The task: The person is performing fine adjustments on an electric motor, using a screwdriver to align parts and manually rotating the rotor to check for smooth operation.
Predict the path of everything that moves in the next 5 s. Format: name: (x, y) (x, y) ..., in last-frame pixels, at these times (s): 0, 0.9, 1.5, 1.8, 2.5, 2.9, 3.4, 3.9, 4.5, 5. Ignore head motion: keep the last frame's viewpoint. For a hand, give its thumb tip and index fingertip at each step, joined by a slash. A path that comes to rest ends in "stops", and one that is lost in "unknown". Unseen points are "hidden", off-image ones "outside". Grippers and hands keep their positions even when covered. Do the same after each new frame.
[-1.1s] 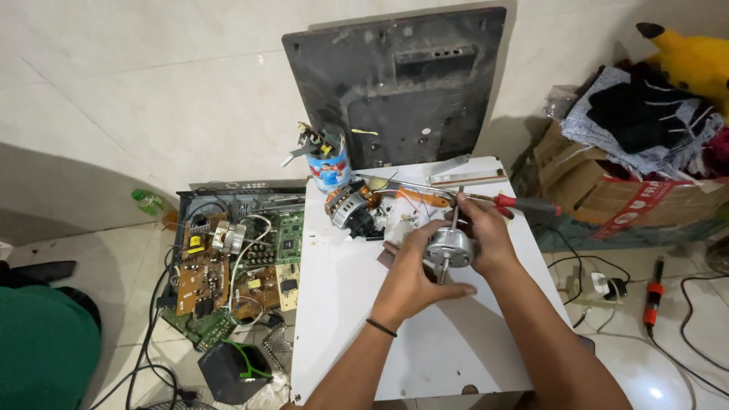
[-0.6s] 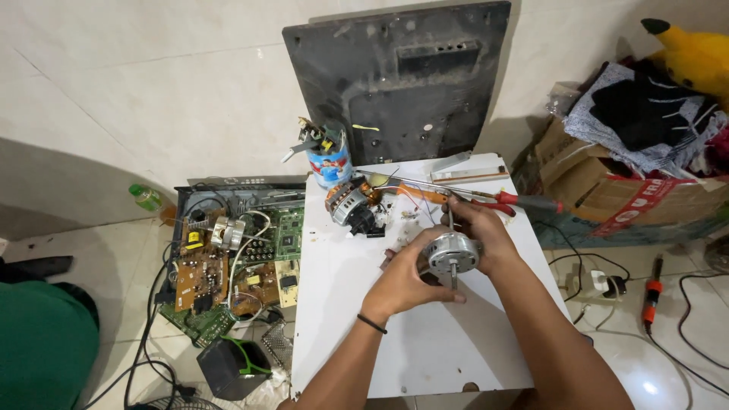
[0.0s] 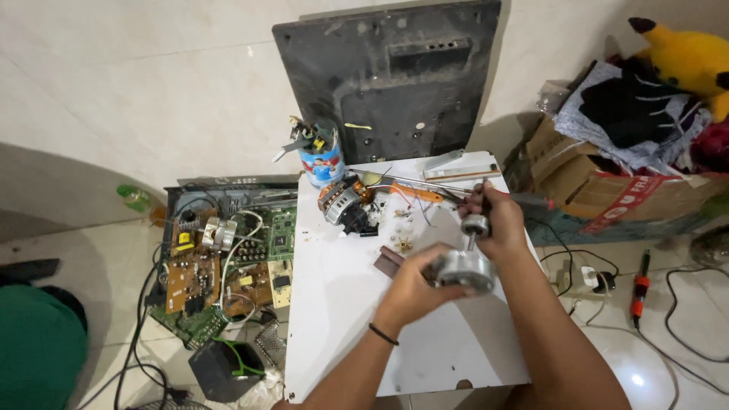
silver motor end cover: (464, 271) (417, 232) stops
metal rotor with shaft: (475, 224) (459, 222) (443, 230) (410, 219) (348, 224) (358, 211) (385, 217) (391, 233) (394, 235) (397, 237)
brown sandpaper piece: (390, 262) (390, 262) (390, 262) (390, 262) (390, 262) (385, 248) (416, 191) (385, 210) (375, 219) (383, 222)
left hand: (476, 295)/(468, 260) (424, 245)/(416, 221) (442, 247)/(437, 255) (406, 229)/(402, 224) (350, 214)/(337, 207) (354, 208)/(359, 196) (403, 224)/(389, 210) (407, 245)/(388, 229) (401, 253)/(381, 231) (398, 251)/(379, 230)
right hand: (488, 180)/(477, 187) (496, 172)/(477, 179) (481, 179)/(464, 184) (449, 189)/(447, 193) (398, 244)/(397, 227) (392, 261)/(400, 247) (435, 181)/(414, 190) (405, 217)/(401, 199) (404, 220)/(400, 208) (408, 228)/(400, 222)

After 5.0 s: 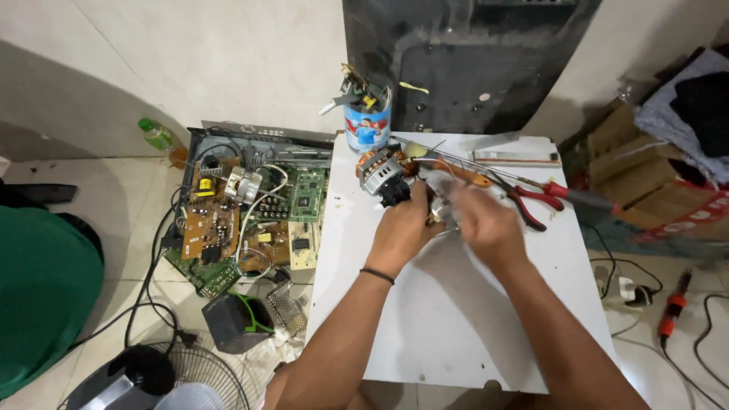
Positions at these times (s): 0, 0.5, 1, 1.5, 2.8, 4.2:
metal rotor with shaft: (439, 211) (443, 208) (442, 210) (444, 215) (445, 210) (421, 187)
brown sandpaper piece: (449, 194) (449, 191) (457, 179) (446, 193) (471, 180) (479, 184)
left hand: (438, 226)/(421, 200) (437, 228)/(427, 198) (459, 225)/(440, 210) (451, 207)/(432, 233) (462, 222)/(435, 200) (442, 190)/(429, 188)
right hand: (456, 203)/(449, 195) (456, 202)/(450, 190) (474, 186)/(465, 173) (457, 199)/(451, 189) (470, 183)/(466, 174) (471, 189)/(483, 170)

